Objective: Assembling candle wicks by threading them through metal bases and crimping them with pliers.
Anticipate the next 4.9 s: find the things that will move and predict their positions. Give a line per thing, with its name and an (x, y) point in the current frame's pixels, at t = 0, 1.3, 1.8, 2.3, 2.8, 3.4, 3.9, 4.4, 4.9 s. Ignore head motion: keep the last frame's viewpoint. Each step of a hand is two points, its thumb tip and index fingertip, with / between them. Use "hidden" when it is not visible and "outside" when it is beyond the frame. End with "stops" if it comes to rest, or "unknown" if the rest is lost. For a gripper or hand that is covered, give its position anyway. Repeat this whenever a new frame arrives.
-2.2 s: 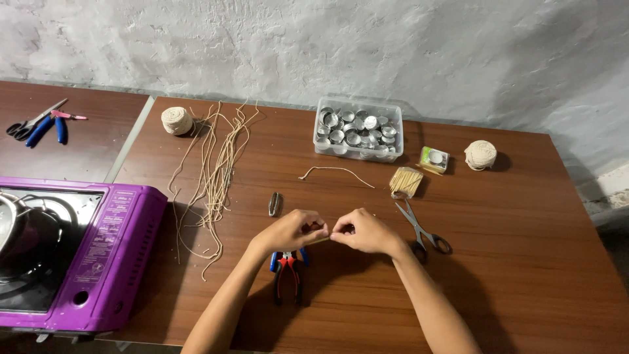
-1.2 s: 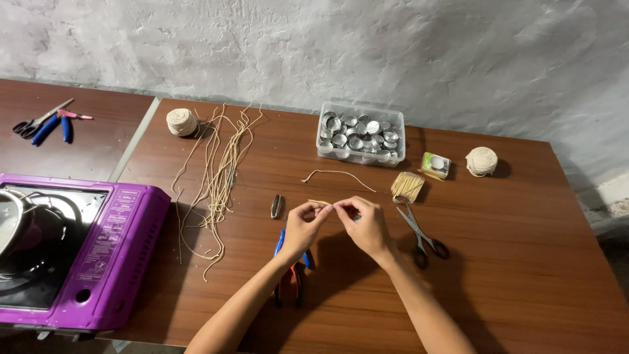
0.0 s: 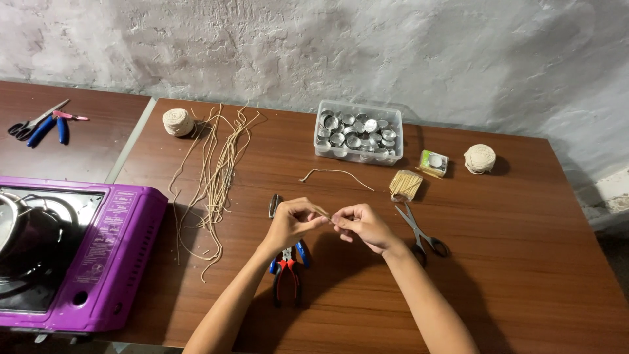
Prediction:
thin wooden stick: (322, 215) (317, 202) hidden hidden hidden (335, 229) (336, 245) stops
red and black long-nose pliers: (286, 266) (286, 266) (286, 266) (286, 266) (286, 266) (286, 266) (285, 271) (323, 273) (373, 254)
left hand: (331, 218)/(319, 222) (325, 207)/(323, 212) (329, 212)/(325, 212) (324, 210)/(315, 220) (327, 211)/(321, 215) (304, 274)/(267, 275) (306, 292)/(270, 291) (337, 309)/(309, 288) (298, 259)/(271, 235)
right hand: (331, 218)/(331, 227) (330, 215)/(328, 211) (333, 213)/(330, 214) (331, 212)/(329, 211) (332, 213)/(329, 212) (344, 232)/(345, 232) (340, 251)/(346, 246) (318, 284)/(307, 283) (367, 261)/(361, 263)

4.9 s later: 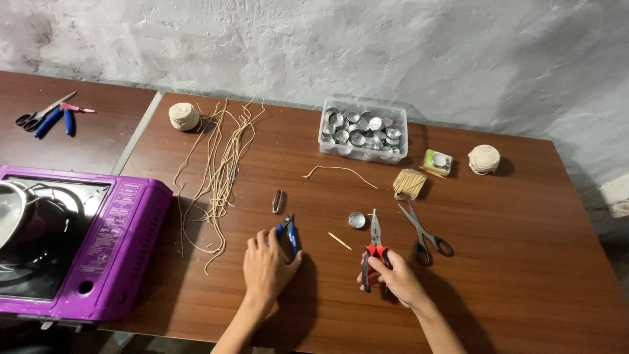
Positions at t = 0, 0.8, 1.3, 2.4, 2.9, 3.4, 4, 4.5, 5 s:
thin wooden stick: (340, 241) (342, 239) (342, 195) (344, 204) (346, 206) stops
red and black long-nose pliers: (376, 250) (395, 255) (385, 235) (364, 231) stops
blue-handled wire cutters: (288, 233) (262, 236) stops
left hand: (301, 254)/(274, 230) (343, 235)/(336, 230) (339, 197)/(341, 194) (343, 206)/(344, 207) (345, 208)/(346, 205) stops
right hand: (370, 257)/(364, 259) (384, 262)/(388, 269) (376, 241)/(380, 248) (361, 241)/(361, 235) (360, 240)/(360, 236) (358, 240)/(364, 245) stops

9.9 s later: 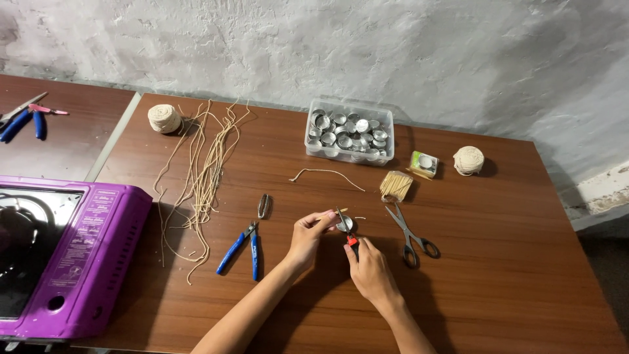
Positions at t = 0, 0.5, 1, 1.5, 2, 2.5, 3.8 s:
left hand: (332, 215)/(336, 214) (334, 215)/(338, 214) (334, 215)/(338, 215) (332, 215)/(335, 213) (330, 214)/(328, 208) (333, 217)/(331, 209) (331, 215)/(326, 205)
right hand: (347, 246)/(352, 254) (349, 247)/(356, 256) (348, 247)/(352, 253) (349, 246)/(347, 241) (346, 249)/(342, 251) stops

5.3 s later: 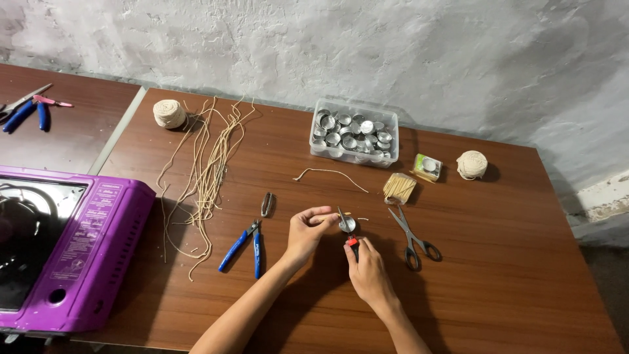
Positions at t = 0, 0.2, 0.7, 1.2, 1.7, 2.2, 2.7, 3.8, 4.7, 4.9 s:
thin wooden stick: (335, 216) (335, 216) (335, 217) (335, 216) (335, 218) (322, 204) (317, 240) (311, 241) stops
red and black long-nose pliers: (352, 242) (353, 242) (355, 241) (353, 240) (353, 240) (366, 237) (380, 239) (211, 271) (238, 250) (239, 249)
blue-handled wire cutters: (248, 242) (248, 242) (248, 242) (248, 242) (248, 242) (248, 242) (248, 242) (248, 242) (273, 255) (272, 255)
left hand: (336, 216)/(332, 209) (338, 217)/(332, 210) (338, 217)/(332, 211) (339, 217)/(334, 212) (339, 218)/(334, 213) (324, 206)/(322, 201) (316, 244)/(315, 239) (226, 294)/(198, 261) (246, 272)/(223, 242) (248, 267)/(229, 242)
right hand: (347, 246)/(350, 253) (349, 247)/(353, 255) (350, 245)/(352, 254) (348, 245)/(351, 251) (349, 244)/(350, 250) (360, 241)/(362, 235) (388, 240)/(377, 252) (294, 277)/(295, 260) (258, 303)/(275, 262) (257, 296)/(258, 266)

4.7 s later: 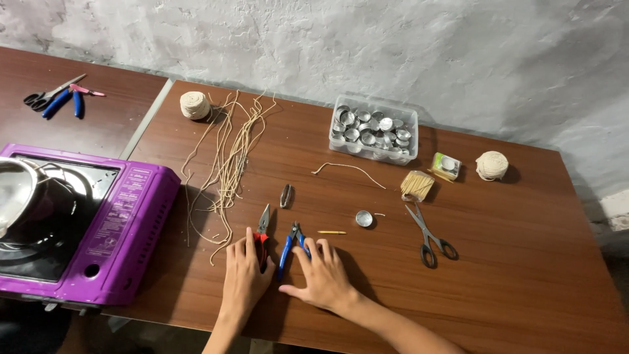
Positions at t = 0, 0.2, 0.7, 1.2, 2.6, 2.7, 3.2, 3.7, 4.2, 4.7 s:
thin wooden stick: (332, 232) (332, 232) (336, 231) (352, 201) (361, 209) stops
blue-handled wire cutters: (294, 244) (293, 244) (352, 281) (387, 236) (370, 236) (372, 236) stops
left hand: (267, 259)/(247, 229) (270, 255)/(252, 230) (337, 239)/(333, 225) (353, 204)/(356, 202) (363, 211)/(359, 206) stops
right hand: (279, 289)/(297, 251) (279, 283)/(280, 253) (351, 310)/(357, 264) (381, 260)/(381, 223) (366, 245)/(361, 232) (368, 245)/(361, 235) (376, 241)/(368, 240) (373, 243)/(367, 244) (372, 242)/(365, 243) (374, 240)/(362, 239)

